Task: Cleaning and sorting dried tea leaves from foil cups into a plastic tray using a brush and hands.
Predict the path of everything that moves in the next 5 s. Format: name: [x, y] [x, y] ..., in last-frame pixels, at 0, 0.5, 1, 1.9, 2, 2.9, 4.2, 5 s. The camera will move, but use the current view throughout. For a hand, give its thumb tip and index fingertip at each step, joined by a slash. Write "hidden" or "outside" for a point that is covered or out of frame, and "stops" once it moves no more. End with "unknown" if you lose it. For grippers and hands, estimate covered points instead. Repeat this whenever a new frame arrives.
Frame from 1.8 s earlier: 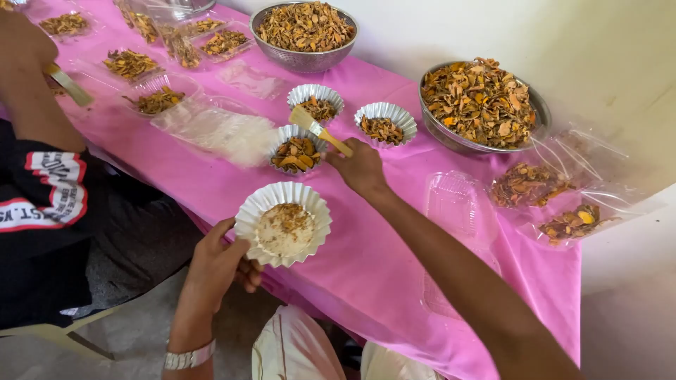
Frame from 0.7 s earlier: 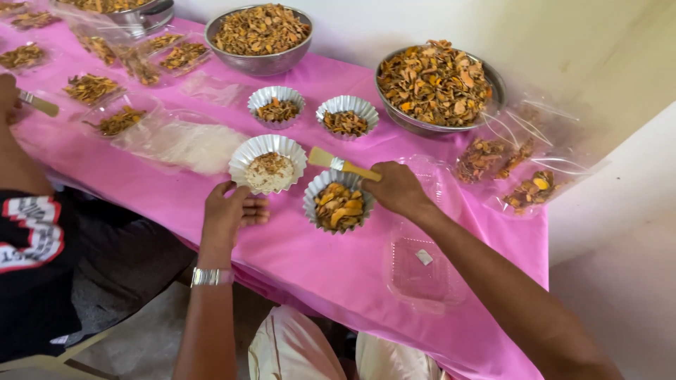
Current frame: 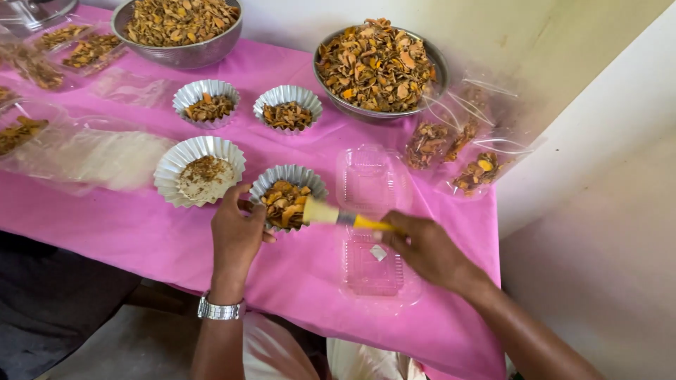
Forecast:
yellow-handled brush: [354, 220] [366, 151] [374, 156] [397, 167] [407, 163] [363, 160] [301, 122] [308, 131]
small foil cup of dried slices: [287, 197] [294, 179] [296, 173] stops
round orange dried slice: hidden hidden hidden [343, 135] [363, 145] [301, 152] [297, 98] [301, 115]
left hand: [260, 207]/[250, 185] [269, 192]/[253, 170] [303, 177]/[301, 166] [343, 137]/[345, 133] [360, 144]/[366, 140] [299, 152]/[307, 157] [288, 96]/[298, 89] [293, 114]/[301, 107]
right hand: [385, 241]/[379, 238] [393, 172]/[386, 142] [392, 159]/[388, 155] [395, 157]/[396, 167] [409, 153]/[411, 164] [369, 169]/[365, 164] [374, 189]/[382, 196] [322, 163]/[317, 137]

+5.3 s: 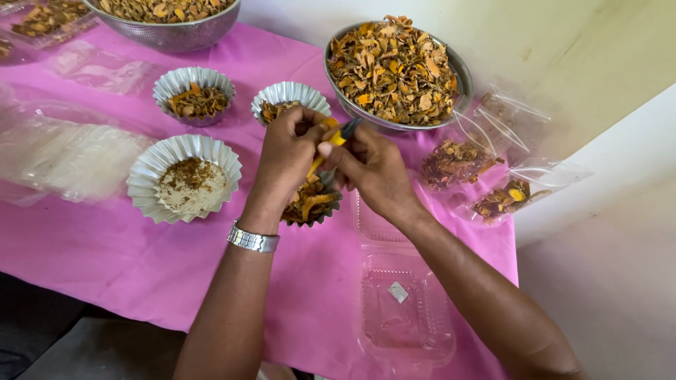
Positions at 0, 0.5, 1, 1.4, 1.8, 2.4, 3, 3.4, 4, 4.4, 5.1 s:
yellow-handled brush: [330, 145] [362, 146] [347, 169] [356, 156] [360, 161] [372, 169] [382, 157] [364, 173] [384, 164] [380, 153] [369, 164]
round orange dried slice: [328, 125] [317, 145] [314, 136] [310, 147] [311, 145] [318, 134] [316, 125] [329, 126] [353, 142] [342, 133] [333, 134]
left hand: [323, 124]/[326, 122] [306, 144]/[310, 139] [305, 135]/[307, 135] [302, 139]/[301, 140] [305, 138]/[309, 140] [309, 133]/[323, 140] [312, 118]/[317, 129] [316, 121]/[324, 128] [329, 131]/[337, 134] [327, 126]/[336, 128] [329, 134]/[342, 133]
right hand: [323, 151]/[324, 140] [364, 157]/[363, 141] [357, 167]/[352, 164] [366, 159]/[359, 150] [371, 163]/[366, 156] [385, 184]/[380, 172] [397, 180]/[391, 159] [378, 188]/[374, 173] [391, 186]/[389, 164] [389, 179]/[386, 162] [377, 184]/[374, 166]

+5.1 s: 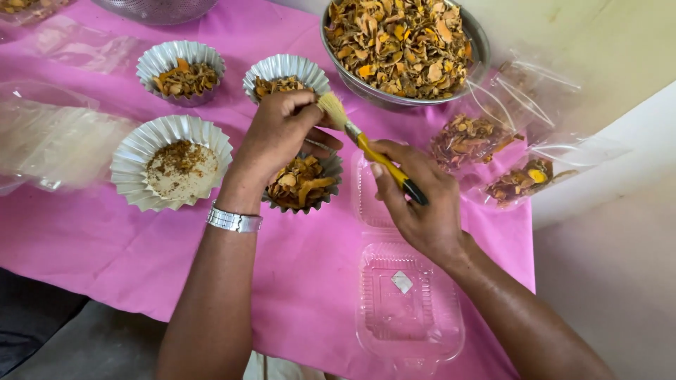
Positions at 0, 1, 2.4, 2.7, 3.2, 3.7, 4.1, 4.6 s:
yellow-handled brush: [367, 145] [365, 160] [373, 160] [364, 163] [380, 150] [414, 135] [380, 160] [354, 179]
round orange dried slice: [322, 112] [313, 147] [321, 144] [318, 149] [323, 143] [411, 200] stops
pale elongated dried slice: hidden hidden hidden hidden hidden hidden [304, 176] [301, 135]
left hand: [323, 112]/[338, 111] [301, 138]/[306, 136] [296, 145]/[307, 127] [293, 150]/[306, 135] [289, 142]/[305, 128] [326, 180]/[333, 178] [310, 163]/[311, 165] [297, 135]/[301, 140]
right hand: [376, 168]/[373, 148] [379, 170]/[370, 155] [383, 171]/[377, 157] [369, 175]/[364, 160] [387, 163]/[384, 147] [427, 150]/[419, 130] [388, 168]/[380, 152] [361, 192]/[354, 172]

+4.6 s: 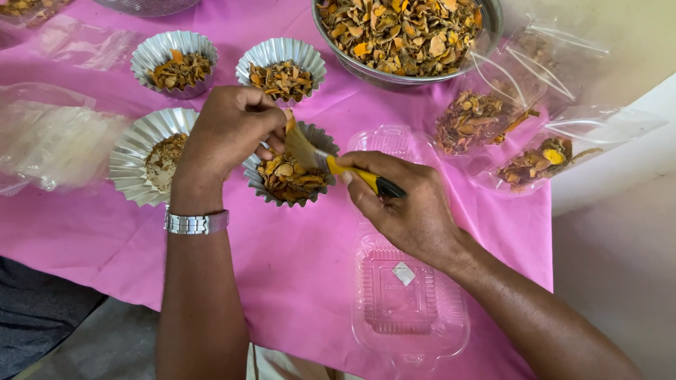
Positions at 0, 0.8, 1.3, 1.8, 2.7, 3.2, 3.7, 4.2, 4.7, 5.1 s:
yellow-handled brush: [340, 166] [362, 144] [359, 144] [356, 165] [380, 142] [355, 161] [349, 157] [361, 142] [357, 152] [414, 113]
pale elongated dried slice: [289, 120] [292, 125] [294, 123] [294, 115] hidden hidden hidden hidden hidden [418, 186]
small tan dried slice: hidden hidden hidden hidden hidden [315, 114] [308, 111] [310, 118] [314, 134] [408, 199]
left hand: [285, 120]/[290, 126] [281, 121]/[292, 126] [290, 115]/[294, 125] [288, 107]/[290, 117] [296, 141]/[295, 153] [295, 118]/[300, 118] [296, 115]/[294, 123] [301, 125]/[306, 125] [300, 129]/[305, 127] [364, 149]/[371, 135]
right hand: [348, 179]/[341, 158] [374, 157]/[366, 145] [371, 163]/[368, 135] [363, 174]/[354, 160] [390, 151]/[385, 135] [363, 165]/[355, 155] [357, 170]/[349, 153] [372, 157]/[365, 138] [366, 162]/[358, 146] [429, 127]/[420, 111]

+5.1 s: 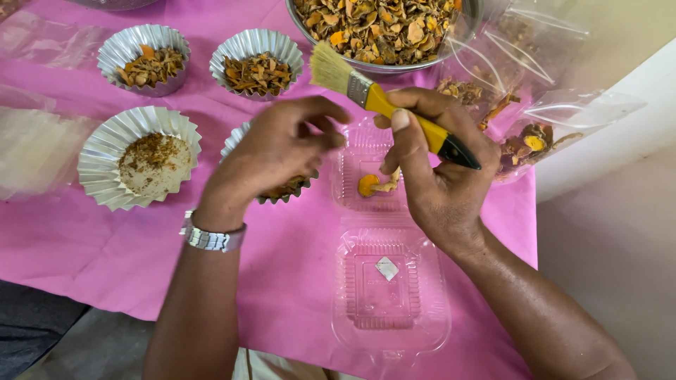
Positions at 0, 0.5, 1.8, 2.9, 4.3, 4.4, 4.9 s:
yellow-handled brush: [384, 103] [355, 126] [334, 157] [354, 134] [344, 137] [336, 148] [331, 148]
orange-brown dried slice: hidden hidden [275, 117] [286, 129] [362, 202] stops
small orange dried slice: hidden hidden hidden hidden [281, 153] [276, 137] [267, 124]
left hand: [341, 143]/[350, 128] [301, 147]/[298, 155] [276, 108]/[279, 116] [276, 118]/[288, 121] [280, 149]/[283, 151] [280, 140]/[278, 139] [271, 118]/[273, 120]
right hand: [400, 118]/[392, 101] [367, 139]/[361, 121] [341, 162]/[332, 151] [363, 143]/[355, 130] [356, 146]/[349, 131] [343, 156]/[337, 139] [341, 159]/[335, 147]

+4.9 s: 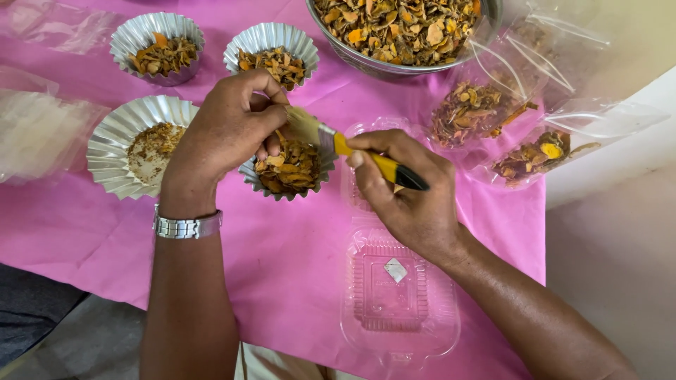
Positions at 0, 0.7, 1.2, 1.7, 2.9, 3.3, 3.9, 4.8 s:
yellow-handled brush: [349, 146] [345, 149] [364, 137] [347, 149] [399, 112] [396, 116] [383, 125] [357, 133]
small orange dried slice: [285, 118] [283, 127] [293, 121] [290, 117] [382, 182] [382, 182] [382, 182] hidden
left hand: [286, 113]/[288, 114] [281, 110]/[282, 113] [286, 114]/[289, 117] [277, 116]/[282, 116] [373, 156]/[383, 139] [308, 151]/[313, 157] [300, 142]/[300, 157] [296, 103]/[298, 112]
right hand: [359, 158]/[353, 145] [352, 161]/[348, 149] [376, 149]/[372, 141] [360, 157]/[353, 152] [412, 122]/[409, 113] [408, 125]/[407, 116] [394, 131]/[390, 122] [365, 151]/[366, 141]

